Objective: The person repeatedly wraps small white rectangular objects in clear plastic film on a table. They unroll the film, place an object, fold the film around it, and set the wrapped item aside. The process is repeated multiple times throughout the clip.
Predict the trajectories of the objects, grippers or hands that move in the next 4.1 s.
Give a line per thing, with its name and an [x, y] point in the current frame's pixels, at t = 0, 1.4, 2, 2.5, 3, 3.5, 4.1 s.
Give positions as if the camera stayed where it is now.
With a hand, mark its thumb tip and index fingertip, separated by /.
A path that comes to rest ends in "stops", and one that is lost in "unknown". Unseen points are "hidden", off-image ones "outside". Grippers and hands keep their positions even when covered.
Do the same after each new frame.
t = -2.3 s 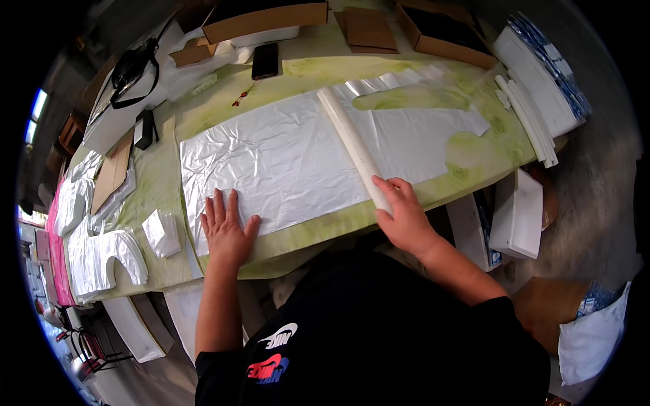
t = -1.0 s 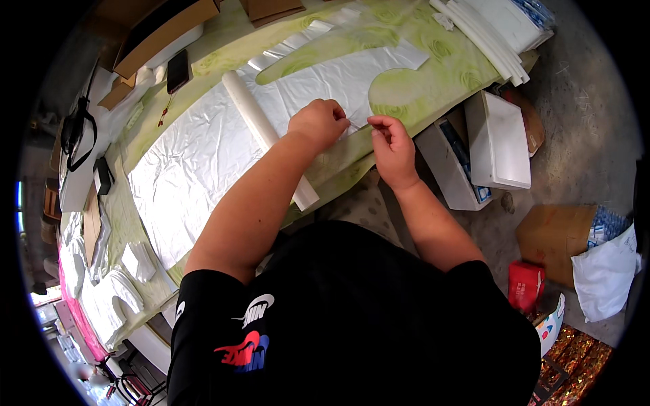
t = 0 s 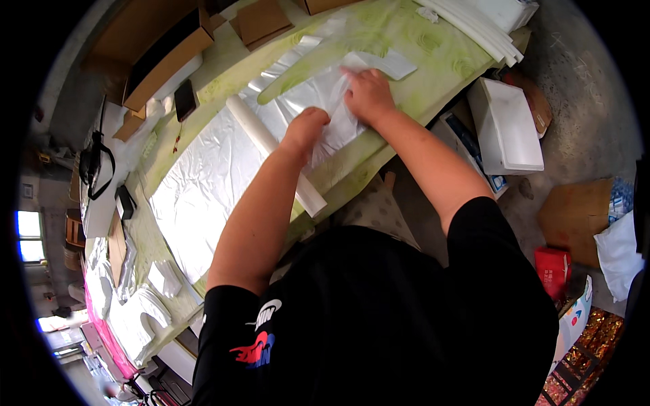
white foam tube: [270, 148] [270, 148] [260, 155] [246, 169] [235, 181] [235, 184] [229, 191]
thin white plastic bag: [256, 157] [275, 152] [281, 135] [278, 146] [290, 137] [283, 148] [256, 154]
left hand: [326, 118]/[330, 116] [241, 170]/[223, 150] [272, 172]/[261, 138] [285, 188]/[271, 163] [262, 213]/[248, 187] [259, 211]/[246, 185] [229, 191]/[232, 179]
right hand: [351, 91]/[344, 68] [361, 75]/[357, 63] [291, 203]/[274, 194] [270, 144]/[258, 125] [341, 47]/[363, 35] [293, 109]/[295, 86] [250, 225]/[233, 214]

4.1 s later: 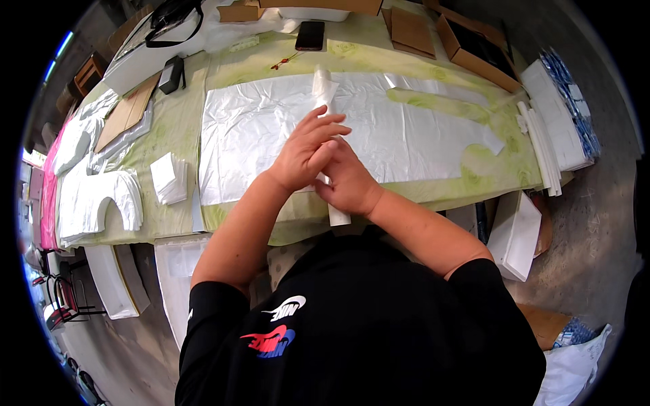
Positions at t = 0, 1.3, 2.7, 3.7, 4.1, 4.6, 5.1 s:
white foam tube: [330, 142] [204, 160] [363, 170] [390, 190] [408, 236] [447, 222] [395, 152]
thin white plastic bag: [371, 132] [205, 143] [352, 153] [353, 162] [358, 161] [367, 152] [362, 169]
left hand: [331, 143]/[339, 134] [218, 158]/[189, 126] [309, 102]/[312, 90] [319, 99]/[310, 98] [325, 102]/[318, 96] [373, 211]/[390, 173] [345, 216]/[373, 201]
right hand: [315, 186]/[308, 164] [315, 230]/[314, 225] [385, 231]/[386, 187] [416, 265]/[422, 215] [452, 313]/[457, 284] [460, 282]/[472, 253] [439, 187]/[435, 158]

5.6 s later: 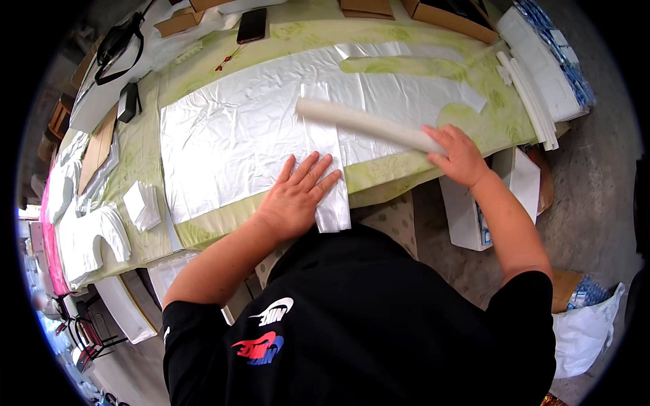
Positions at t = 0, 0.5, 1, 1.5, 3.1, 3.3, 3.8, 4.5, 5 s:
white foam tube: [374, 126] [401, 95] stops
thin white plastic bag: [326, 154] [327, 154] [334, 164] [337, 157] [327, 130] [328, 127] [328, 127] [346, 173] [347, 172]
right hand: [432, 158]/[424, 128] [363, 193]/[344, 168] [357, 187]/[341, 170] [355, 182]/[345, 176] [341, 148]/[348, 150] [339, 141]/[347, 144] [340, 138]/[347, 131] [367, 212]/[363, 195] [370, 191]/[358, 177]

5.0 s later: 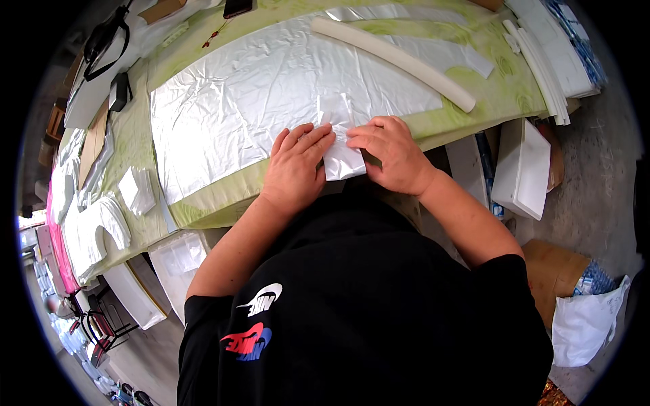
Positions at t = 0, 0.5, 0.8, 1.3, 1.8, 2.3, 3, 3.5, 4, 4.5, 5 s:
white foam tube: [399, 57] [399, 57] [399, 57] [399, 57] [399, 57] [399, 57] [399, 57] [383, 60] [346, 76] stops
thin white plastic bag: [340, 139] [334, 118] [336, 115] [332, 115] [313, 197] [294, 184] [129, 188] stops
thin white plastic bag: [300, 87] [300, 87] [300, 87] [300, 87] [300, 87] [300, 87] [300, 87] [300, 87] [300, 87] [294, 87] [286, 90]
left hand: [319, 161]/[330, 135] [323, 134]/[315, 133] [332, 137]/[329, 108] [337, 183]/[339, 157] [306, 176]/[324, 180] [290, 182]/[293, 170] [126, 198]/[120, 190] [258, 158]/[258, 145] [391, 97]/[397, 83] [413, 101]/[404, 95] [410, 105]/[403, 94]
right hand: [368, 160]/[354, 144] [351, 126]/[361, 129] [352, 124]/[360, 126] [349, 122]/[345, 96] [322, 176]/[317, 148] [317, 159]/[319, 149] [334, 157]/[333, 151] [422, 105]/[417, 73] [380, 122]/[386, 102] [412, 151]/[413, 142] [419, 143]/[420, 134]

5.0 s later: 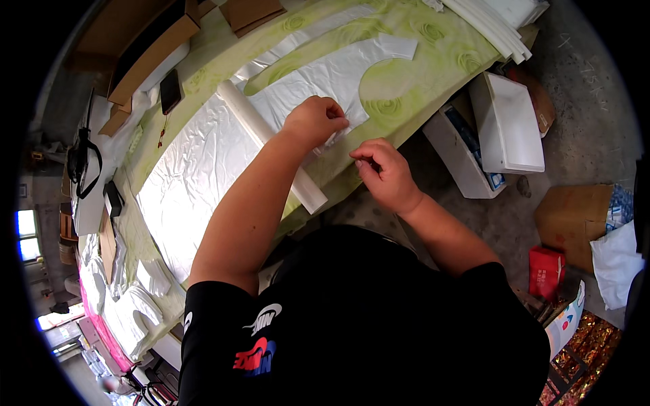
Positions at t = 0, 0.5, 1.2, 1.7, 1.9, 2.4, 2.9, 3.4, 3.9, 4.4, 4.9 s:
white foam tube: [266, 140] [266, 140] [266, 140] [266, 140] [266, 140] [266, 140] [261, 150] [246, 163] [215, 179] [217, 176] [211, 188]
thin white plastic bag: [244, 152] [246, 153] [245, 150] [248, 142] [303, 119] [271, 143] [288, 119] [291, 117] [290, 136] [303, 131] [290, 127]
left hand: [346, 125]/[338, 116] [345, 126]/[336, 118] [321, 102]/[325, 105] [314, 57]/[311, 60] [280, 56]/[280, 55] [186, 190]/[171, 182] [273, 167]/[249, 137] [263, 155]/[262, 138] [256, 194]/[244, 161] [254, 197]/[248, 166] [245, 190]/[211, 158]
right hand: [360, 163]/[356, 156] [359, 164]/[354, 156] [342, 114]/[335, 100] [336, 82]/[313, 64] [351, 65]/[339, 46] [361, 55]/[360, 37] [305, 160]/[291, 147] [284, 174]/[272, 165] [234, 136]/[229, 115] [344, 33]/[359, 12] [248, 150]/[229, 122]

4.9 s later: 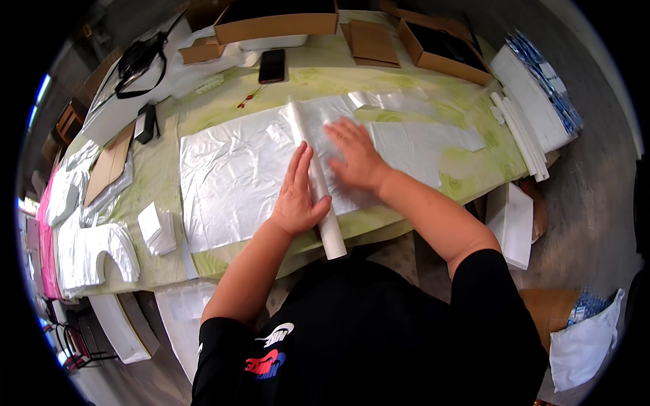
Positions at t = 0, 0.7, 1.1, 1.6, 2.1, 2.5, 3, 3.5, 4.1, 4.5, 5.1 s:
white foam tube: [316, 177] [263, 193] [209, 204] [186, 200] [283, 186] [326, 194] [337, 198] [388, 231] [419, 236] [361, 182] [398, 153]
thin white plastic bag: [361, 162] [330, 160] [298, 165] [254, 174] [273, 164] [315, 176] [327, 183] [337, 184] [335, 173] [340, 184] [346, 191]
left hand: [322, 196]/[309, 150] [266, 185]/[274, 172] [228, 194]/[210, 173] [196, 197]/[177, 169] [286, 168]/[255, 142] [294, 126]/[278, 112] [295, 124]/[286, 125] [291, 128]/[280, 129] [359, 235]/[359, 188] [335, 246]/[355, 214] [338, 244]/[355, 203]
right hand: [330, 163]/[326, 130] [271, 244]/[262, 238] [287, 278]/[275, 278] [291, 274]/[281, 274] [297, 244]/[287, 203] [347, 248]/[340, 204] [360, 252]/[359, 205] [430, 302]/[424, 268] [447, 286]/[449, 263] [411, 200]/[410, 176] [400, 220]/[396, 190]

